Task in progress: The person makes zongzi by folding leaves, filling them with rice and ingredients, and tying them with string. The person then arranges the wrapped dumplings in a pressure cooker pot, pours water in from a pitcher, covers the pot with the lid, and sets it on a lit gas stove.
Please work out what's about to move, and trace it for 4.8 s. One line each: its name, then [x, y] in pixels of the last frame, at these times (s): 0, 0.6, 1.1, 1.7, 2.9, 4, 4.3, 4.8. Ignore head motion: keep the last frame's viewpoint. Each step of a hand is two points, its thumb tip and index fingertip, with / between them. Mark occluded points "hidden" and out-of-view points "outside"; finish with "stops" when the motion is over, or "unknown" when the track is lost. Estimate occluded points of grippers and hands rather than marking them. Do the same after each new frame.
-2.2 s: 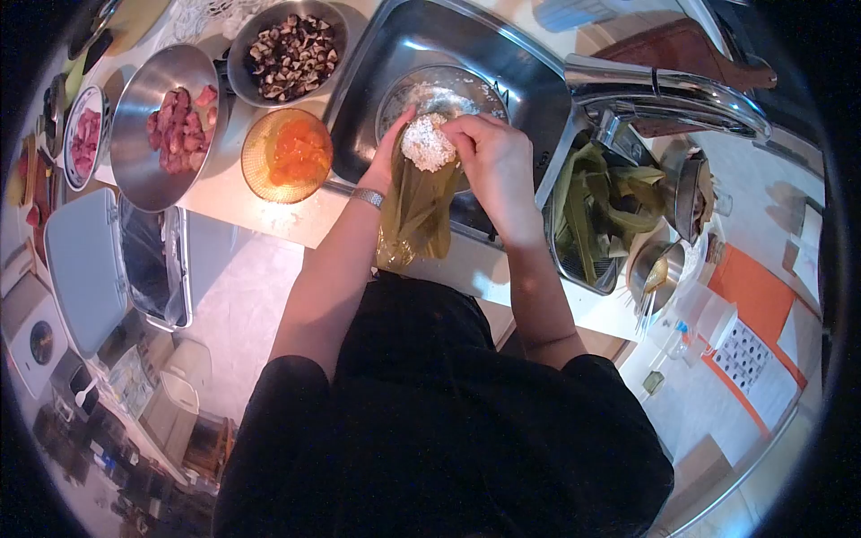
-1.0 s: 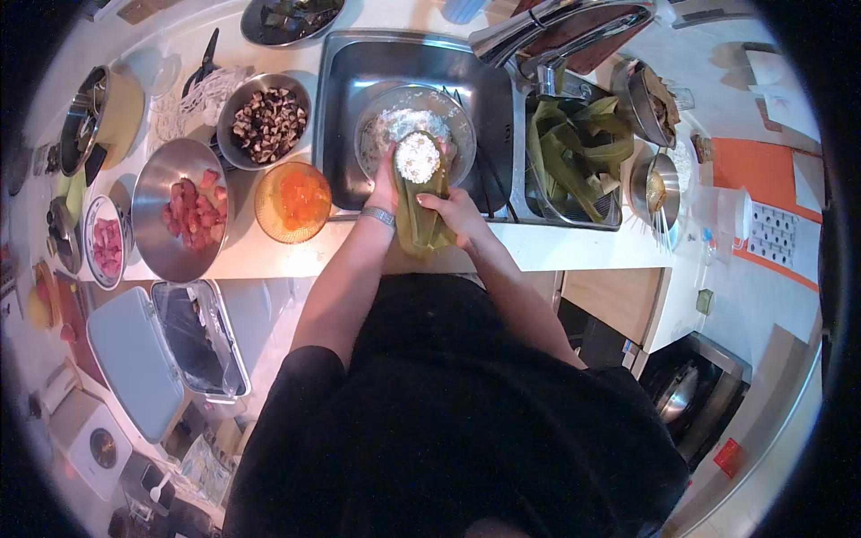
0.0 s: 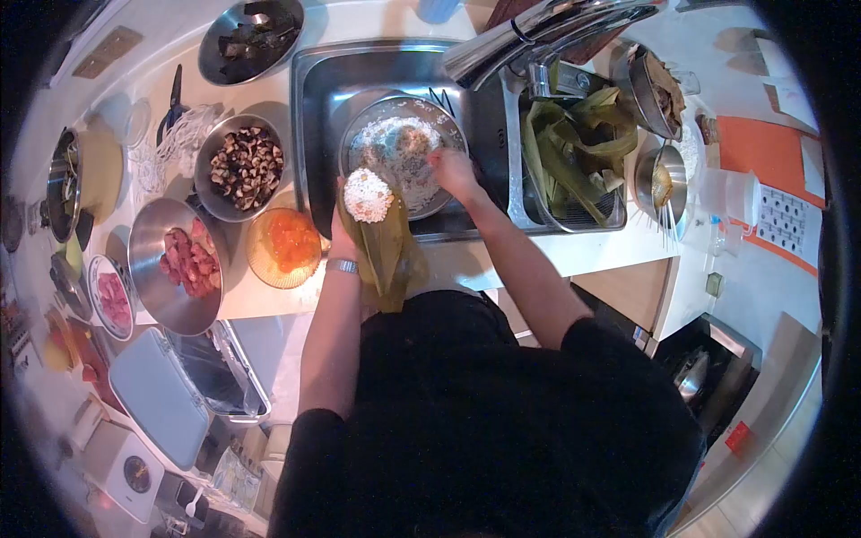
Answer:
leaf-wrapped rice dumpling: [373, 215] [383, 206] [399, 199] [358, 208] [398, 202] [393, 188] [388, 185] [364, 224]
left hand: [339, 182]/[367, 174] [347, 173]/[375, 167] [370, 156]/[397, 147] [333, 179]/[357, 173] [364, 153]/[404, 153] [369, 180]/[400, 174] [364, 181]/[401, 166] [312, 182]/[374, 170]
right hand: [424, 160]/[431, 159] [406, 165]/[403, 161] [411, 144]/[405, 138] [421, 202]/[427, 206] [403, 255]/[400, 234] [396, 215]/[411, 179] [394, 188]/[413, 160] [386, 251]/[399, 228]

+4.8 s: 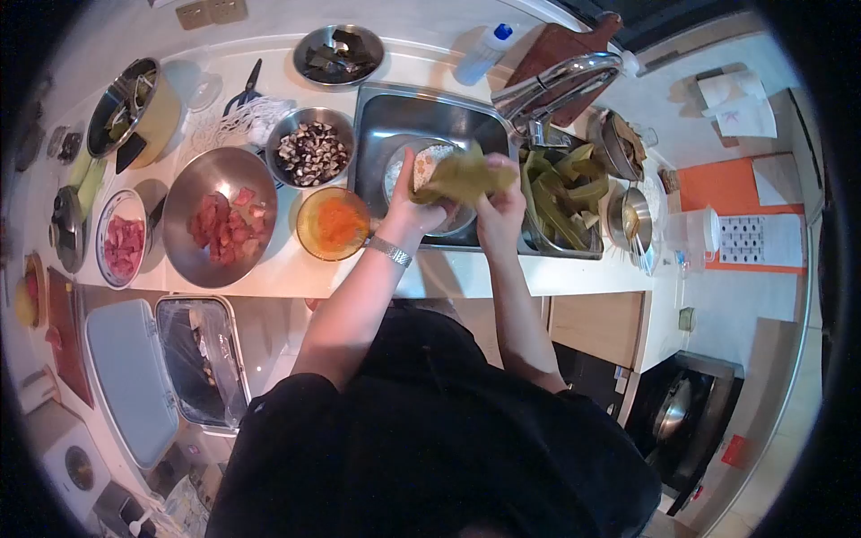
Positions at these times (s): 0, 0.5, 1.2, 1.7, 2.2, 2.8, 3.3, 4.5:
leaf-wrapped rice dumpling: [444, 178] [450, 154] [488, 133] [533, 191] [450, 197] [459, 218] [451, 215] [435, 169]
left hand: [405, 148]/[447, 151] [426, 144]/[453, 141] [486, 162]/[481, 115] [521, 231]/[518, 154] [399, 143]/[443, 143] [417, 160]/[467, 165] [413, 157]/[457, 165] [406, 152]/[438, 145]
right hand: [466, 186]/[479, 169] [459, 141]/[470, 129] [501, 156]/[520, 119] [527, 240]/[563, 166] [502, 211]/[520, 166] [481, 184]/[490, 193] [486, 200]/[477, 207] [450, 157]/[485, 128]

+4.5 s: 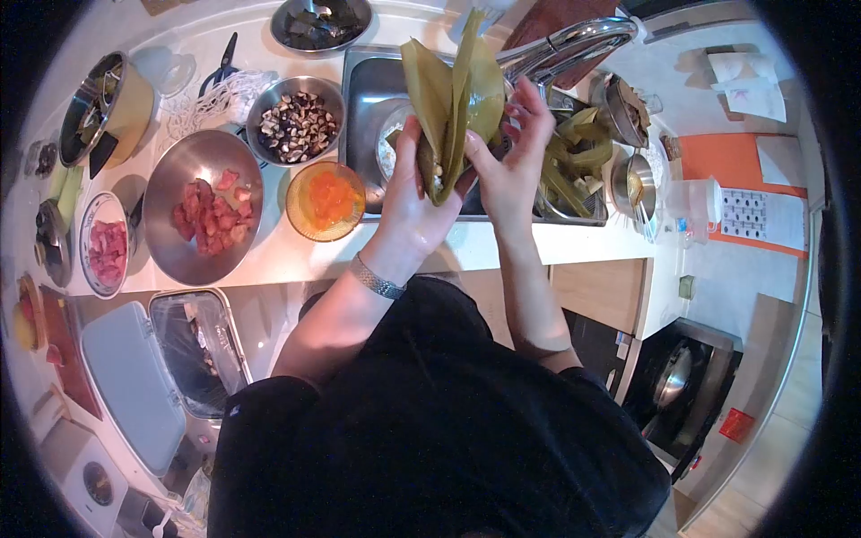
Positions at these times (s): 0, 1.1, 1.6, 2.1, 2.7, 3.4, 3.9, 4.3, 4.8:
leaf-wrapped rice dumpling: [441, 141] [529, 184] [511, 182] [493, 206] [451, 169] [479, 188] [480, 183] [476, 190] [472, 203]
left hand: [406, 122]/[443, 113] [528, 233]/[536, 156] [521, 235]/[508, 163] [473, 207]/[510, 202] [435, 179]/[467, 157] [493, 239]/[462, 145] [469, 201]/[462, 145] [464, 188]/[477, 136] [459, 183]/[471, 150]
right hand: [459, 128]/[498, 94] [546, 234]/[570, 151] [523, 218]/[532, 178] [543, 136]/[550, 114] [470, 172]/[462, 155] [503, 184]/[489, 165] [506, 185]/[494, 164] [508, 181]/[486, 155] [509, 191]/[473, 170]

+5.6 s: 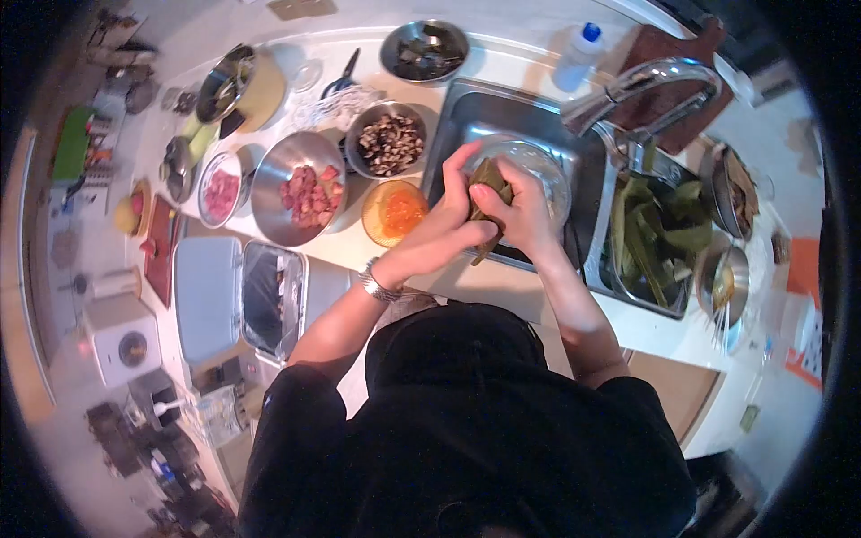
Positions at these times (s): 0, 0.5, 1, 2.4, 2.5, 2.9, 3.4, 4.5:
leaf-wrapped rice dumpling: [488, 199] [324, 165] [217, 169] [154, 108] [153, 112] [155, 119] [141, 129] [131, 163]
length of white string: hidden hidden [292, 102] [179, 97] [178, 106] [126, 137] [102, 174] [150, 162]
left hand: [492, 225]/[461, 140] [338, 162]/[317, 132] [196, 171]/[215, 153] [145, 108]/[153, 100] [145, 109]/[153, 103] [148, 118]/[152, 114] [136, 127]/[132, 121] [136, 177]/[127, 147]
right hand: [472, 191]/[482, 180] [315, 145]/[330, 143] [288, 95]/[293, 89] [175, 77]/[175, 68] [172, 106]/[175, 104] [122, 145]/[128, 139] [97, 206]/[95, 189] [148, 83]/[157, 84]

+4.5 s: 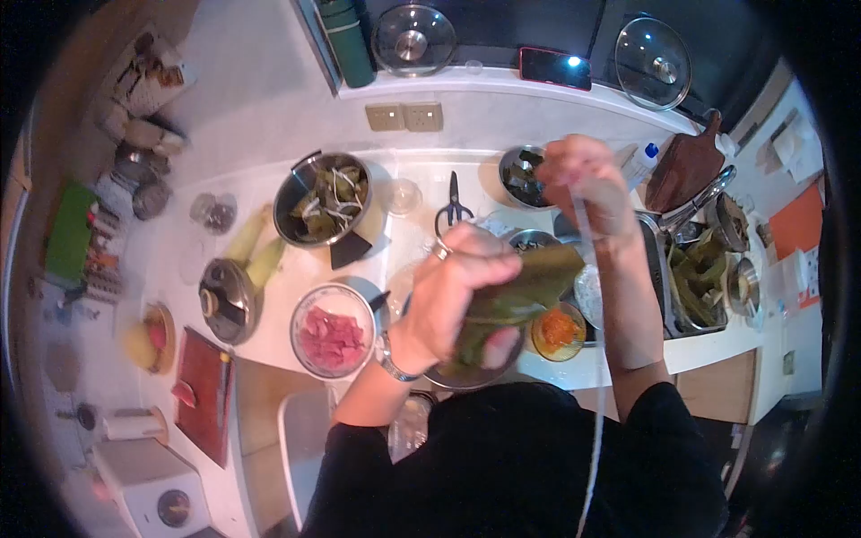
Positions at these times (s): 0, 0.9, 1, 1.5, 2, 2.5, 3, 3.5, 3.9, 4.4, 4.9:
leaf-wrapped rice dumpling: [511, 296] [524, 326] [523, 349] [476, 332] [522, 370] [520, 380] [512, 371] [521, 396] [521, 392] [529, 407] [521, 396]
length of white string: [596, 296] [575, 344] [592, 360] [437, 334] [598, 385] [494, 367] [530, 375] [555, 396] [549, 395] [572, 404] [558, 397]
left hand: [523, 319]/[508, 264] [536, 353]/[525, 332] [531, 363]/[531, 350] [526, 390]/[447, 374] [539, 392]/[540, 389] [520, 438]/[474, 387] [535, 430]/[530, 404] [523, 430]/[518, 414] [533, 427]/[530, 411] [537, 430]/[526, 419] [531, 422]/[534, 417]
right hand: [562, 174]/[557, 181] [712, 323]/[684, 358] [671, 251]/[670, 320] [438, 330]/[429, 313] [685, 364]/[641, 423] [495, 267]/[488, 265] [580, 400]/[574, 392] [571, 377]/[567, 365] [566, 402]/[560, 384] [575, 427]/[570, 400] [604, 361]/[598, 352]

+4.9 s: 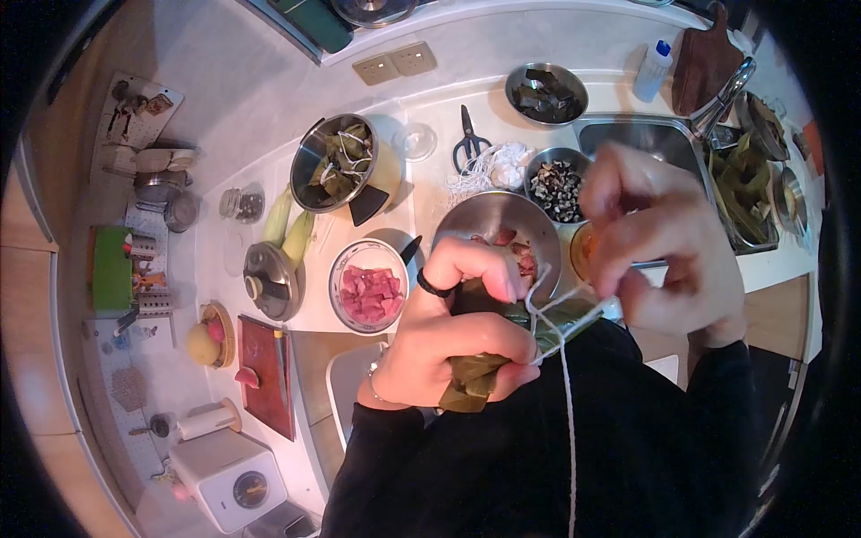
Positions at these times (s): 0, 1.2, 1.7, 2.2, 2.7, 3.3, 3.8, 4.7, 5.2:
leaf-wrapped rice dumpling: [511, 330] [540, 309] [531, 296] [525, 275] [522, 288] [529, 289] [526, 290] [512, 284] [488, 279]
length of white string: [552, 330] [551, 280] [531, 244] [518, 239] [521, 239] [519, 243] [516, 234] [501, 250] [464, 271]
left hand: [530, 361]/[524, 355] [541, 266]/[543, 270] [544, 252]/[557, 250] [527, 229]/[536, 227] [526, 241]/[537, 234] [525, 246]/[525, 245] [540, 245]/[544, 252] [499, 246]/[489, 246] [441, 246]/[437, 248]
right hand: [606, 279]/[596, 266] [726, 157]/[711, 206] [509, 190]/[498, 191] [542, 224]/[550, 213] [531, 217]/[536, 231] [531, 242]/[550, 243] [521, 217]/[522, 219] [514, 247]/[515, 246] [519, 254]/[519, 254]

